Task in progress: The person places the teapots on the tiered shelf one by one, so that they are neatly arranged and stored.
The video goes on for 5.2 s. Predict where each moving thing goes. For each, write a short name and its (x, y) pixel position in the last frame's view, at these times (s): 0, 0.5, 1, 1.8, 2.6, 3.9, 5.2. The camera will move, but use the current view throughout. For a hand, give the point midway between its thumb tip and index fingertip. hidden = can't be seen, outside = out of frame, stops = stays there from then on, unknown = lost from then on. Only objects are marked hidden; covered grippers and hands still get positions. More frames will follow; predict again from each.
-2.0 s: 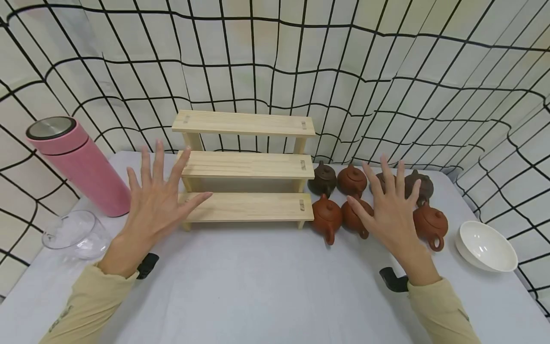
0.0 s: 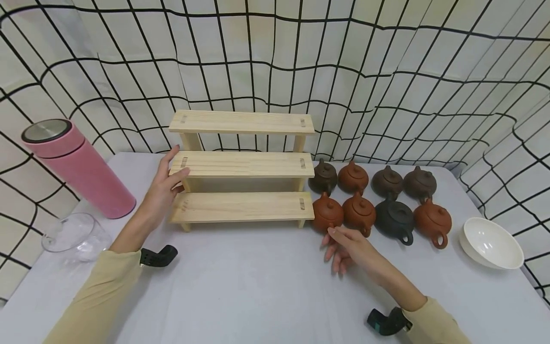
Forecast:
reddish-brown clay teapot: (327, 214) (326, 213) (327, 213) (330, 212) (335, 165) (209, 108) (197, 104)
right hand: (314, 237) (316, 238) (318, 237) (326, 233) (337, 195) (201, 136) (176, 126)

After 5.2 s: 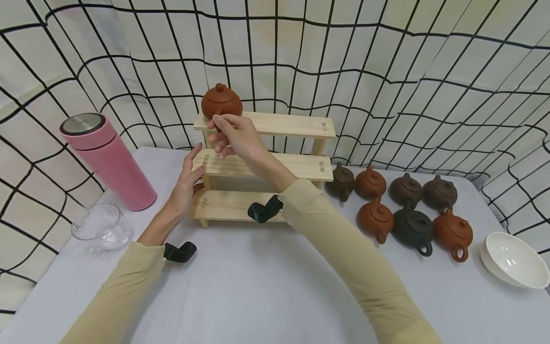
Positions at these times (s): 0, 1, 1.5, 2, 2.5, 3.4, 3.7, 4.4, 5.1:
right hand: (202, 125) (228, 128) (307, 176) (372, 211) (380, 235) (367, 236) (369, 235) (367, 236) (376, 230)

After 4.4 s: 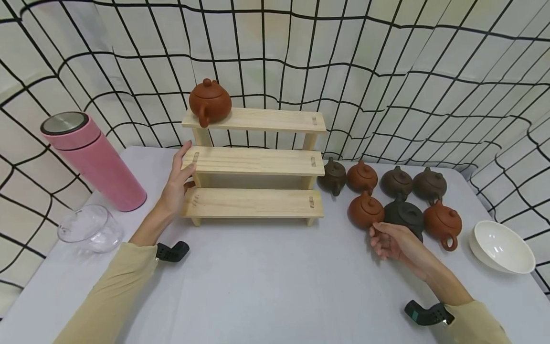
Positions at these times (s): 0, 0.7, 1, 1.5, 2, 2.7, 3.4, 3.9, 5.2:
reddish-brown clay teapot: (366, 210) (367, 203) (355, 182) (299, 143) (263, 113) (257, 105) stops
right hand: (359, 230) (367, 223) (357, 207) (302, 167) (263, 132) (253, 119) (244, 119) (242, 117) (359, 199)

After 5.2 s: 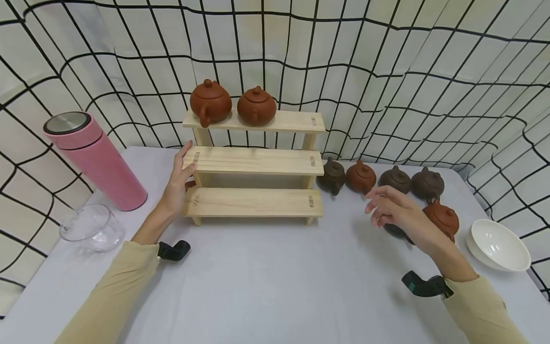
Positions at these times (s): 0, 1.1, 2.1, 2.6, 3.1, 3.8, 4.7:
black clay teapot: (398, 227) (398, 227) (405, 219) (403, 218) (395, 213) (337, 132) (301, 111)
right hand: (358, 198) (409, 235) (398, 237) (397, 236) (393, 233) (340, 159) (299, 128)

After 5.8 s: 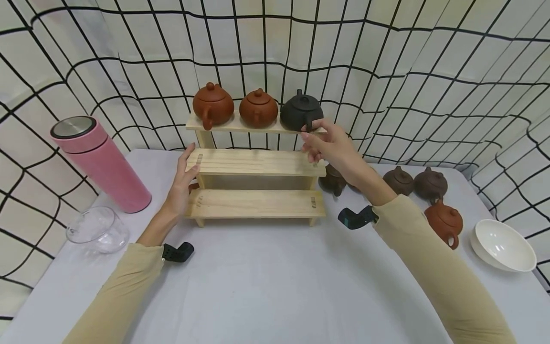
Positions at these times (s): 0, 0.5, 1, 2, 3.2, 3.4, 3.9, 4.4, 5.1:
reddish-brown clay teapot: (443, 221) (443, 221) (443, 221) (443, 221) (442, 216) (442, 216) (443, 216) (420, 192) (275, 169)
right hand: (293, 134) (318, 164) (368, 204) (448, 239) (413, 228) (415, 229) (420, 230) (396, 219) (273, 202)

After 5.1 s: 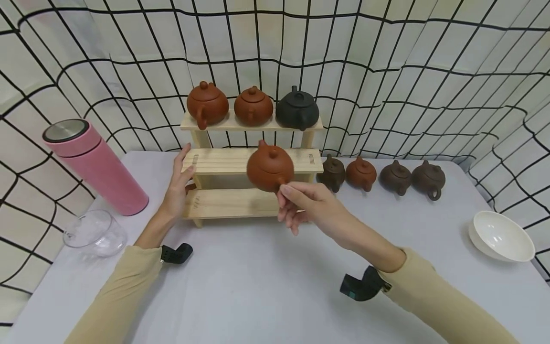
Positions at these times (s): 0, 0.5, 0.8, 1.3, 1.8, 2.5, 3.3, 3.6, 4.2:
reddish-brown clay teapot: (270, 167) (229, 158) (224, 154) (219, 153) (213, 153) stops
right hand: (270, 200) (229, 182) (222, 178) (214, 179) (198, 180) (248, 177) (335, 190) (327, 191) (321, 185)

